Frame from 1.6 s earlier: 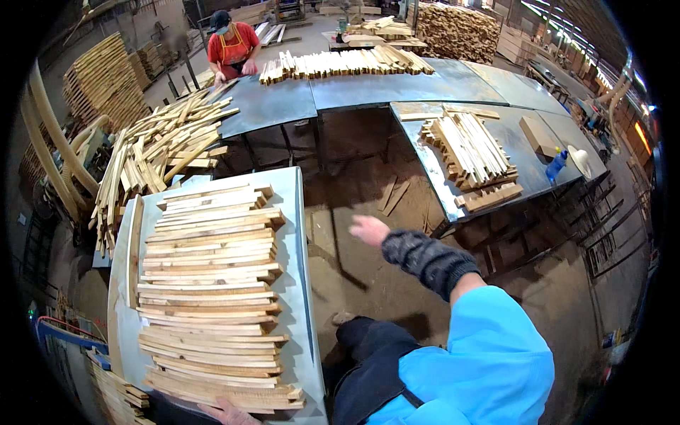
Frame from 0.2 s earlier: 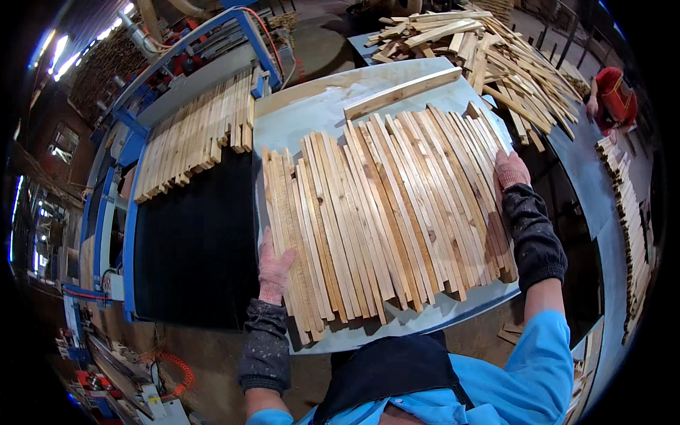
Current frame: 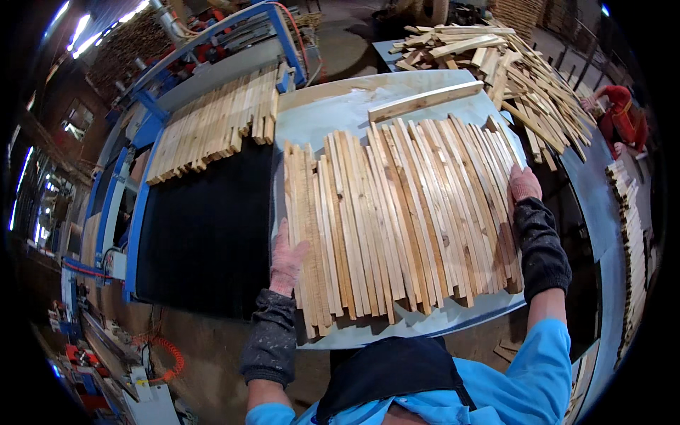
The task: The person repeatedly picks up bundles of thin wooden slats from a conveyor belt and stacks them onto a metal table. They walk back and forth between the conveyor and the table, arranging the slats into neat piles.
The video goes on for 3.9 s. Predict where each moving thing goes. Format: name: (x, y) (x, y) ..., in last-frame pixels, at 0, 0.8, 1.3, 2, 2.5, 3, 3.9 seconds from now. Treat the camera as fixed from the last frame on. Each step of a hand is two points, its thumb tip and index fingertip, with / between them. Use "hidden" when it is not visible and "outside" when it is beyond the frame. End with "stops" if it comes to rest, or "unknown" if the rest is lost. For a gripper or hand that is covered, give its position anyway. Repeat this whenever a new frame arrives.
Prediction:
left hand: (308, 243)/(290, 221) (319, 234)/(294, 215) (320, 231)/(295, 211) (265, 317)/(261, 303) (354, 390)/(357, 387) (473, 363)/(472, 359) (578, 303)/(574, 302)
right hand: (517, 163)/(524, 173) (517, 161)/(523, 156) (519, 155)/(524, 150) (404, 194)/(400, 170) (392, 390)/(392, 376) (473, 398)/(474, 393) (552, 352)/(545, 355)

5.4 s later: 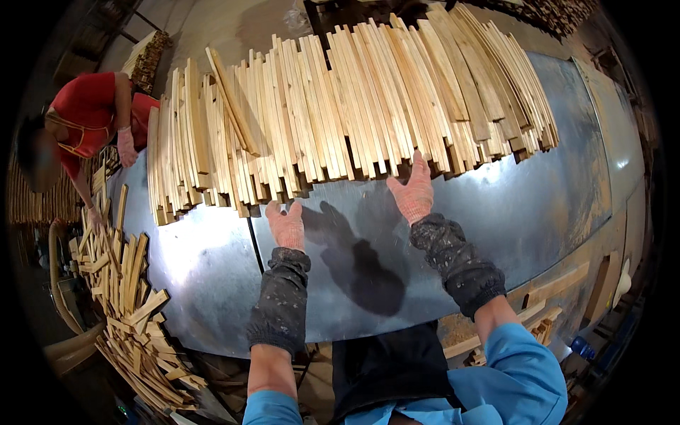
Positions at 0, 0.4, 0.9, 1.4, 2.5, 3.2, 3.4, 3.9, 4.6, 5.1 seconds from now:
wide batch of wooden slats: (342, 108) (342, 108) (340, 112) (364, 216) (389, 287) (456, 268) (462, 264) (459, 261) (473, 268) (487, 266)
left hand: (298, 204)/(275, 201) (302, 200)/(287, 200) (297, 198)/(290, 205) (326, 317)/(321, 312) (340, 321)/(323, 307) (413, 320)/(401, 299) (423, 316)/(414, 296) (426, 315)/(413, 293) (364, 298)/(355, 286) (341, 294)/(338, 287)
right hand: (390, 180)/(418, 150) (388, 176)/(413, 149) (391, 178)/(406, 154) (415, 299)/(433, 278) (447, 291)/(460, 287) (511, 265)/(516, 269) (518, 261)/(525, 261) (516, 259)/(529, 257) (463, 283)/(482, 267) (420, 278)/(436, 259)

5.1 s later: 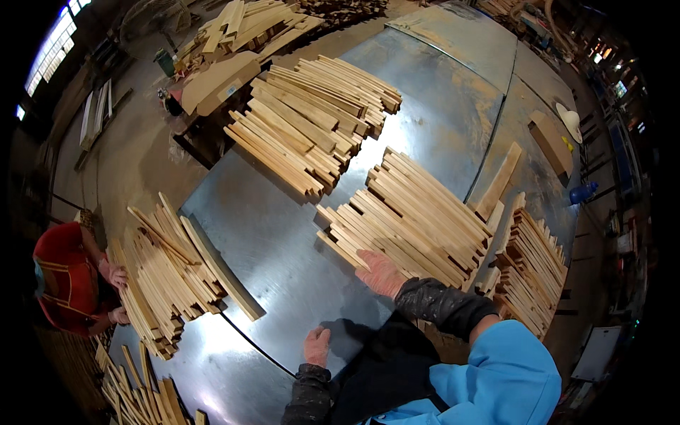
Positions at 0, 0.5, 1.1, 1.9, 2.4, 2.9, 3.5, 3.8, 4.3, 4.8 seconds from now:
wide batch of wooden slats: (409, 225) (388, 222) stops
small bundle of wooden slats: (303, 109) (303, 109) (305, 106) (307, 108) (301, 112) (295, 114) (294, 129) (290, 130) (283, 130) (283, 127)
left hand: (326, 330)/(323, 328) (306, 210)/(294, 207) (316, 141)/(295, 140) (309, 141)/(286, 140) (314, 139)/(287, 141) (313, 139)/(286, 141) (287, 160)/(278, 159) (290, 155)/(280, 157) (286, 150)/(273, 156) (299, 147)/(260, 142)
right hand: (358, 272)/(362, 251) (330, 164)/(335, 150) (328, 156)/(324, 139) (331, 126)/(339, 108) (317, 133)/(329, 110) (317, 131)/(326, 127) (303, 145)/(302, 150) (300, 146)/(299, 149) (291, 150)/(304, 144) (329, 106)/(338, 87)

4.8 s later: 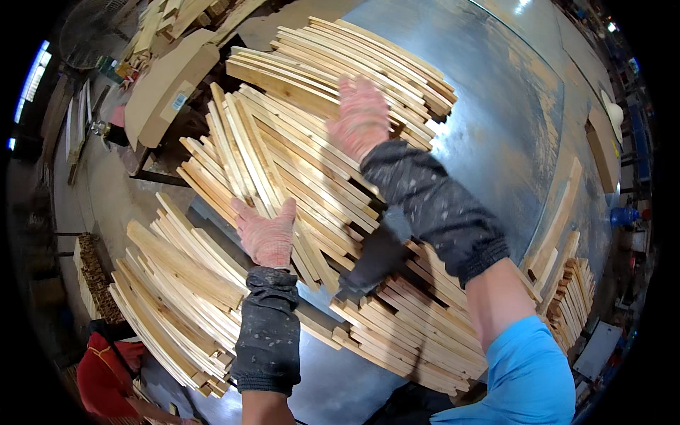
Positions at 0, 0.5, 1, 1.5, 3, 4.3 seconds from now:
small bundle of wooden slats: (260, 175) (276, 174) (274, 186) (276, 258) outside outside
left hand: (293, 204)/(231, 201) (285, 203)/(231, 202) (264, 208)/(253, 201) (271, 284)/(251, 255) outside outside
right hand: (335, 121)/(348, 82) (318, 203)/(338, 164) (292, 192)/(316, 176) (299, 255)/(323, 243) outside outside

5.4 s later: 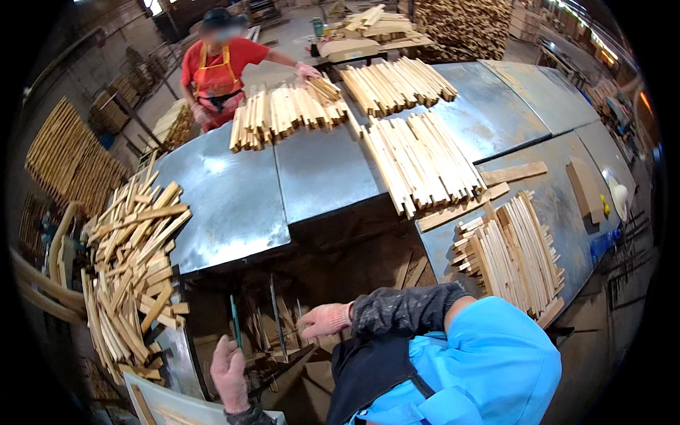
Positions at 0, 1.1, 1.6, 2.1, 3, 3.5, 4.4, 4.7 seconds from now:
single wooden slat: hidden hidden hidden (403, 164) (415, 167) (355, 177) (371, 184) (372, 180)
left hand: (238, 355)/(226, 339) (295, 257)/(295, 253) (322, 215)/(320, 215) (382, 186)/(377, 186) (417, 162)/(418, 169) (372, 183)/(365, 185) (384, 192)/(381, 191) (385, 184)/(383, 188)
right hand: (305, 335)/(310, 331) (366, 249)/(369, 255) (420, 219)/(431, 216) (420, 216)/(431, 212) (436, 194)/(441, 179) (409, 227)/(415, 222) (460, 160)/(470, 164) (457, 157)/(468, 152)

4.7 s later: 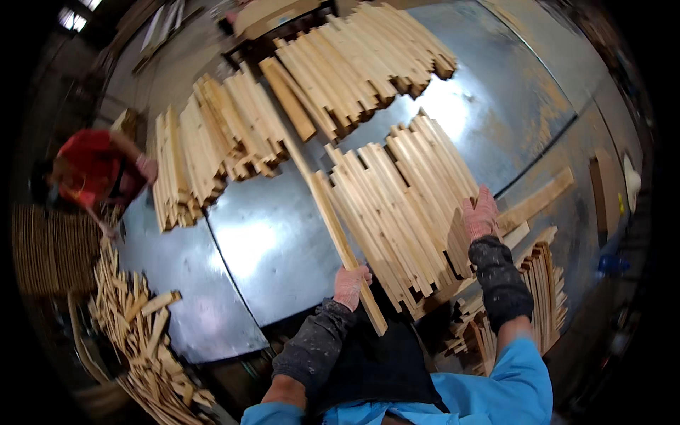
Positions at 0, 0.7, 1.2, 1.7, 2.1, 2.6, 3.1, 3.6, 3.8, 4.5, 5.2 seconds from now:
single wooden slat: (345, 253) (253, 301) (242, 329) (253, 317) (258, 300) (139, 396) hidden hidden hidden hidden hidden
left hand: (364, 263)/(362, 265) (248, 309)/(260, 308) (230, 337)/(241, 332) (247, 323)/(259, 316) (285, 327)/(292, 322) (149, 391)/(150, 387) (228, 321)/(237, 312) (301, 183)/(303, 181) (311, 145)/(312, 147) (308, 110)/(297, 110) (302, 99)/(286, 107)
right hand: (467, 200)/(482, 186) (337, 299)/(338, 278) (309, 333)/(308, 313) (281, 362)/(281, 344) (302, 351)/(294, 336) (306, 342)/(309, 320) (318, 325)/(322, 304) (340, 214)/(346, 199) (341, 167)/(350, 154) (404, 95)/(422, 87) (388, 90)/(403, 89)

